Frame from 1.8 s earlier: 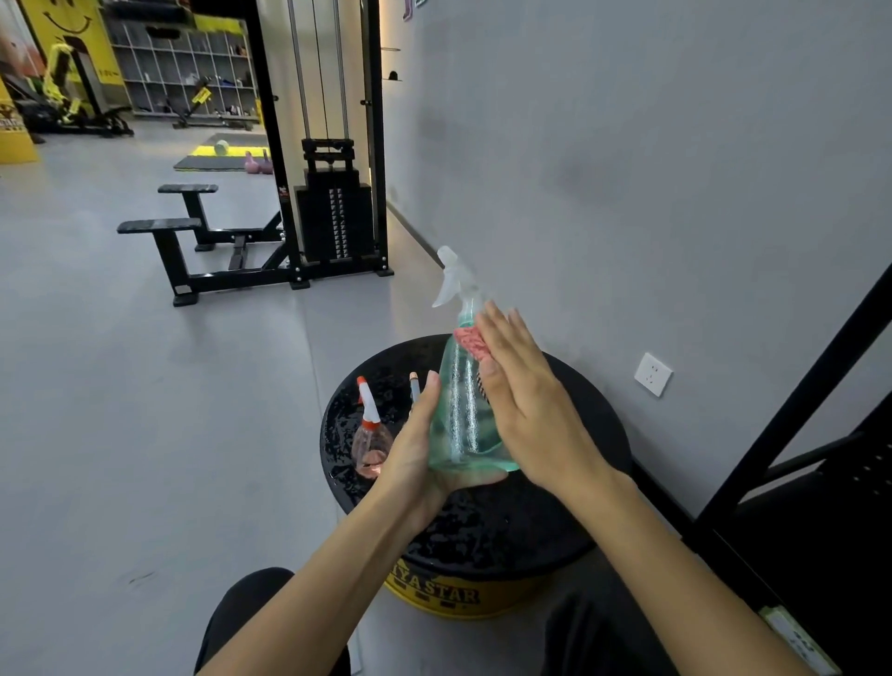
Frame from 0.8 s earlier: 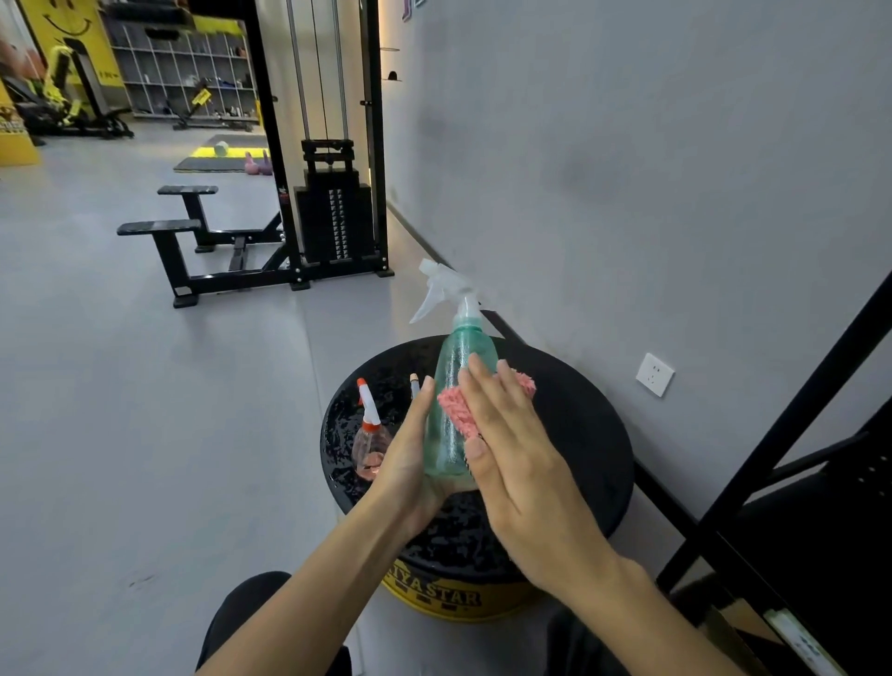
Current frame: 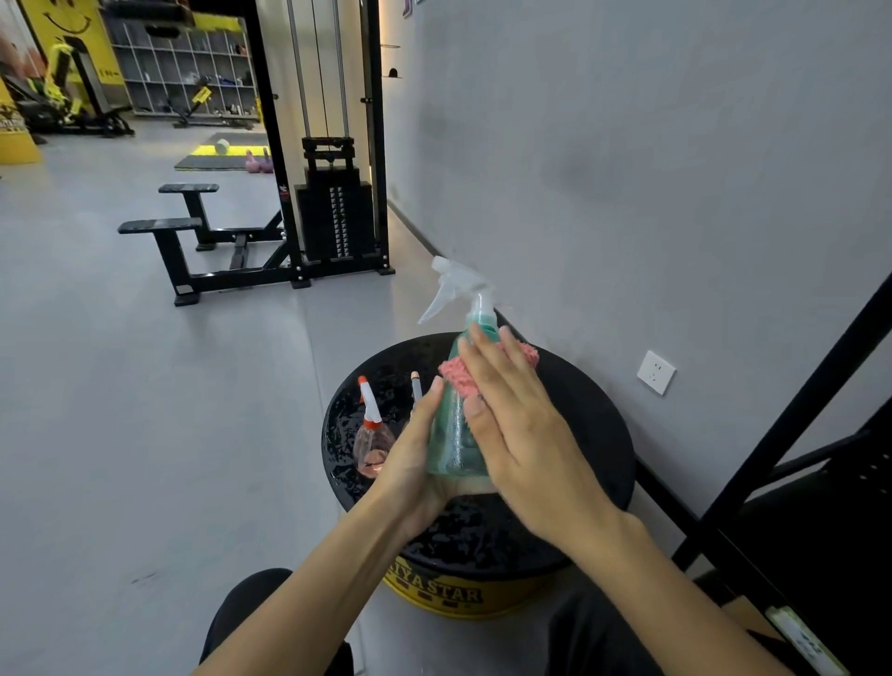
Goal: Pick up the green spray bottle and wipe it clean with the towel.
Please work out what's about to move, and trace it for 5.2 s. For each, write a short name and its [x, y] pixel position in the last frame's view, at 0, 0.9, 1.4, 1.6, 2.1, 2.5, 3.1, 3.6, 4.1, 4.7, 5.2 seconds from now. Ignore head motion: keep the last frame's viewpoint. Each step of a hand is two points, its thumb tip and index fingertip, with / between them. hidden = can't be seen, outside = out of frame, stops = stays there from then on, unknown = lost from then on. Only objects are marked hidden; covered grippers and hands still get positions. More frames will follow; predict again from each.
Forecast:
green spray bottle: [460, 401] [470, 407] [469, 412] [470, 411] [478, 413] [490, 403] [494, 432] [491, 425] [493, 416] stops
pink towel: [464, 374] [470, 345] [472, 375] [481, 370] [489, 359] [529, 254] [475, 284] [472, 286] [440, 318] [474, 296] [469, 313]
left hand: [447, 380]/[494, 390] [456, 384]/[504, 399] [459, 392]/[506, 399] [458, 392]/[507, 404] [458, 395]/[507, 408] [454, 392]/[509, 404] [469, 394]/[517, 404] [462, 400]/[517, 409] [463, 399]/[517, 404] [464, 400]/[519, 410] [473, 404]/[522, 416]
right hand: [471, 387]/[465, 327] [477, 357]/[477, 306] [476, 391]/[479, 332] [467, 385]/[481, 321] [487, 375]/[494, 321] [532, 268]/[538, 228] [441, 344]/[429, 289] [443, 345]/[419, 297] [445, 324]/[426, 275] [458, 333]/[438, 287] [483, 325]/[472, 278]

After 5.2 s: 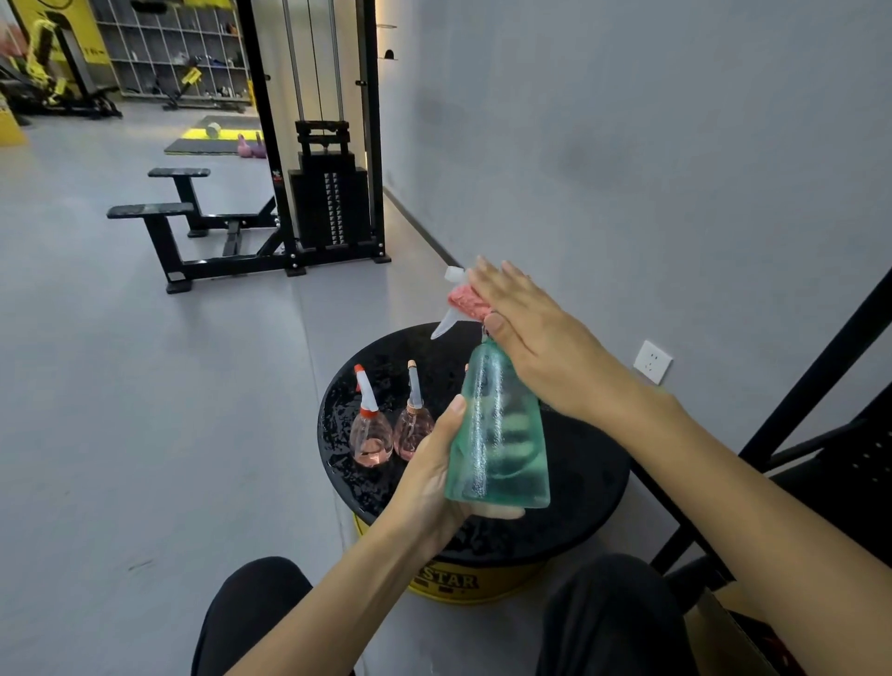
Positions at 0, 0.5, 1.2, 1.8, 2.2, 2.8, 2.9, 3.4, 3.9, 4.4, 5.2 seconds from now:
green spray bottle: [496, 407] [505, 408] [486, 409] [493, 423] [490, 416] [468, 391] [460, 388] [469, 399] [458, 376] [465, 358] [448, 441]
pink towel: [470, 300] [476, 289] [492, 293] [491, 293] [465, 322] [477, 338] [476, 359] [476, 348] [466, 391] [443, 437] [451, 372]
left hand: [473, 392]/[523, 405] [482, 395]/[529, 404] [458, 396]/[518, 405] [467, 403]/[522, 410] [461, 405]/[514, 408] [441, 379]/[488, 392] [428, 376]/[481, 386] [453, 382]/[500, 385] [445, 380]/[492, 378] [441, 387]/[487, 393] [447, 389]/[491, 396]
right hand: [484, 313]/[473, 264] [492, 292]/[483, 247] [468, 326]/[451, 280] [449, 332]/[431, 282] [457, 340]/[465, 274] [486, 356]/[465, 305] [489, 378]/[461, 322] [476, 359]/[485, 286] [464, 401]/[470, 327] [440, 455]/[439, 374] [446, 382]/[459, 306]

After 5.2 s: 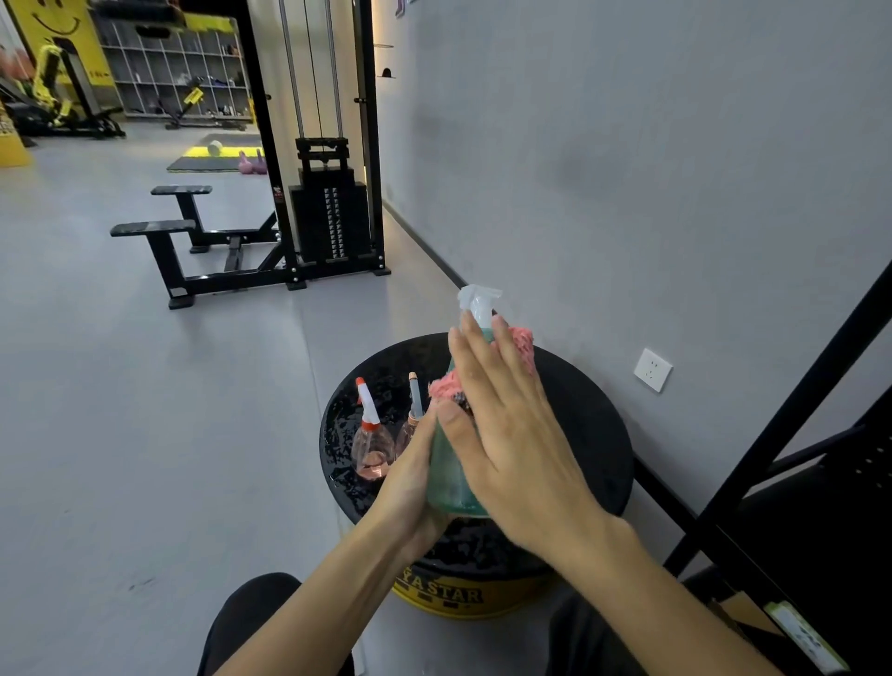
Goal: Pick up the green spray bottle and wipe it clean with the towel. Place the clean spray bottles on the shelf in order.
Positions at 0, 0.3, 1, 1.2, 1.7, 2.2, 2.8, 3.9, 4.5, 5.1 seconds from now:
green spray bottle: [449, 453] [451, 360] [451, 385] [456, 391] [451, 392] [454, 389] [464, 409] [519, 432] [521, 451] [519, 444]
pink towel: [450, 385] [437, 429] [451, 443] [465, 407] [455, 442] [459, 446] [483, 415] [567, 475] [575, 462] [572, 464]
left hand: [446, 402]/[491, 407] [433, 389]/[484, 398] [428, 390]/[481, 399] [437, 395]/[489, 397] [442, 386]/[487, 395] [439, 392]/[482, 396] [458, 407]/[495, 401] [535, 445]/[523, 426] [531, 471]/[523, 437] [527, 463]/[517, 432]
right hand: [445, 395]/[457, 320] [435, 443]/[439, 362] [446, 464]/[458, 377] [459, 418]/[475, 342] [449, 461]/[463, 375] [455, 463]/[466, 383] [477, 428]/[490, 367] [585, 448]/[571, 437] [600, 438]/[586, 430] [581, 440]/[573, 432]

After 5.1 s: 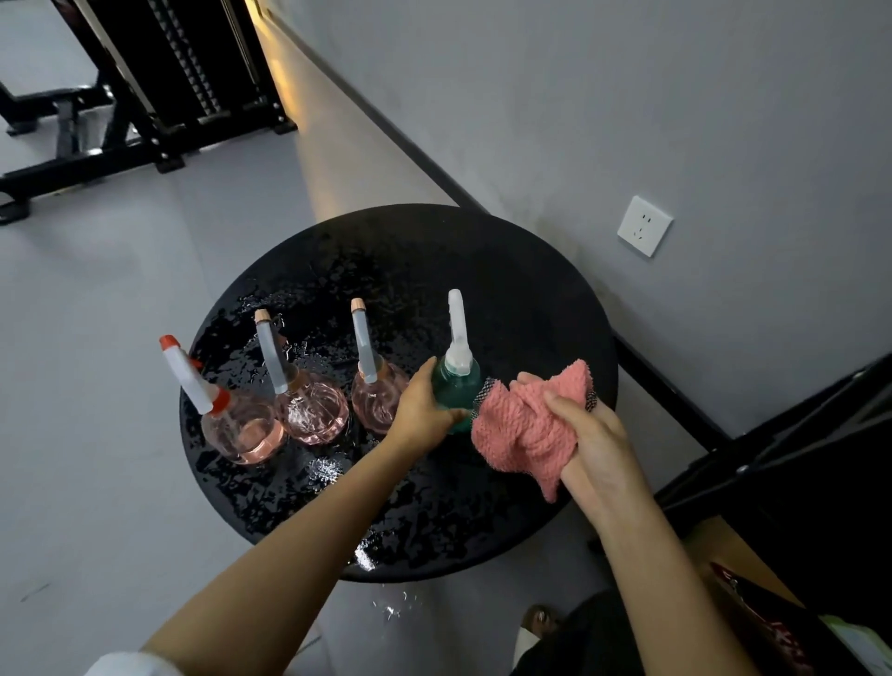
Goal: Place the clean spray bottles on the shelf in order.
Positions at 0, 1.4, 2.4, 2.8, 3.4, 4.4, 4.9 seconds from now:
pink towel: [530, 429] [364, 561] [557, 474] [576, 385] [561, 420] stops
left hand: [468, 413]/[453, 365] [269, 514]/[304, 491] [534, 453]/[514, 440] [531, 379]/[544, 366] [512, 449]/[524, 431] [477, 371]/[467, 353] [474, 365]/[474, 351]
right hand: [542, 391]/[529, 375] [422, 538]/[462, 420] [613, 456]/[608, 448] [622, 378]/[617, 370] [595, 454]/[585, 449] [528, 426]/[514, 419] [539, 423]/[524, 420]

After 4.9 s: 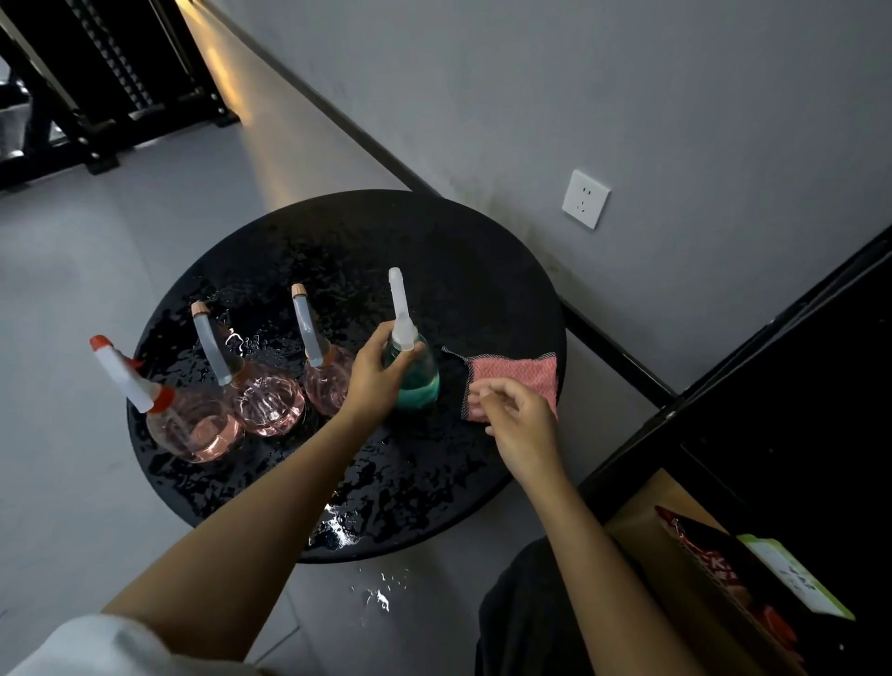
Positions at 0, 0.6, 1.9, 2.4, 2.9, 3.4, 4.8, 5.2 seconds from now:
green spray bottle: [413, 365] [427, 359] outside outside outside outside stops
left hand: [420, 342]/[419, 328] [449, 332]/[443, 306] outside outside outside outside [273, 391]/[287, 398] [298, 400]/[298, 381]
right hand: [484, 391]/[468, 389] [546, 391]/[521, 394] outside outside outside outside [383, 402]/[358, 403] [366, 397]/[347, 395]

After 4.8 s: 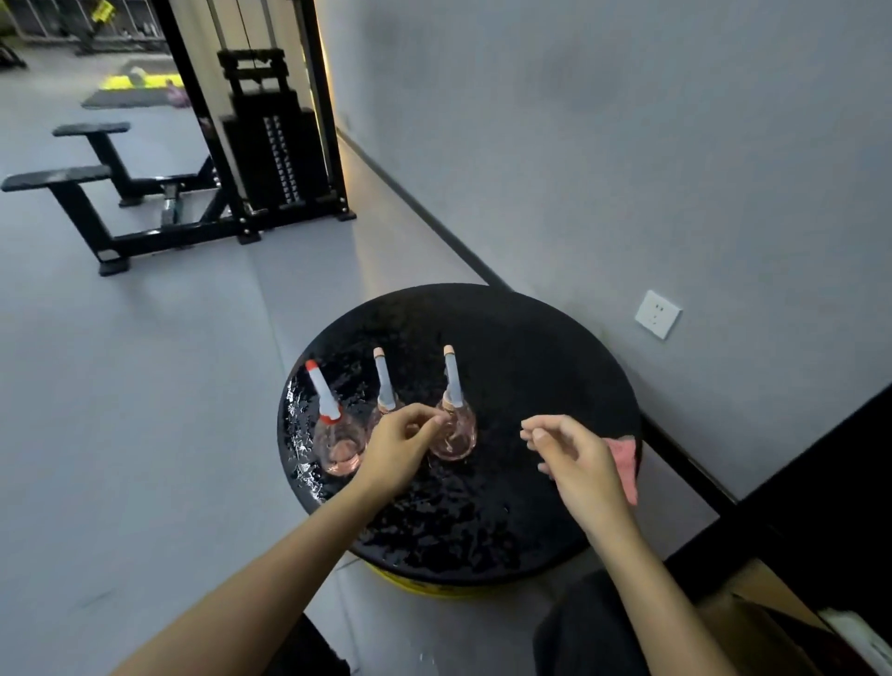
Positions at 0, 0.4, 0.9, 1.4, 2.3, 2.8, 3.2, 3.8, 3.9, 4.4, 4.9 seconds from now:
pink spray bottle with peach nozzle: [454, 421] [454, 421] [457, 424] [464, 418] [667, 447] outside outside outside outside outside outside
left hand: [444, 416]/[451, 423] [438, 432]/[440, 417] [463, 406]/[458, 394] [474, 400]/[469, 387] [707, 428]/[711, 407] outside outside outside outside outside outside
right hand: [535, 432]/[522, 429] [504, 434]/[494, 429] [504, 437]/[497, 432] [519, 430]/[509, 423] [800, 453]/[777, 442] outside outside outside outside outside outside

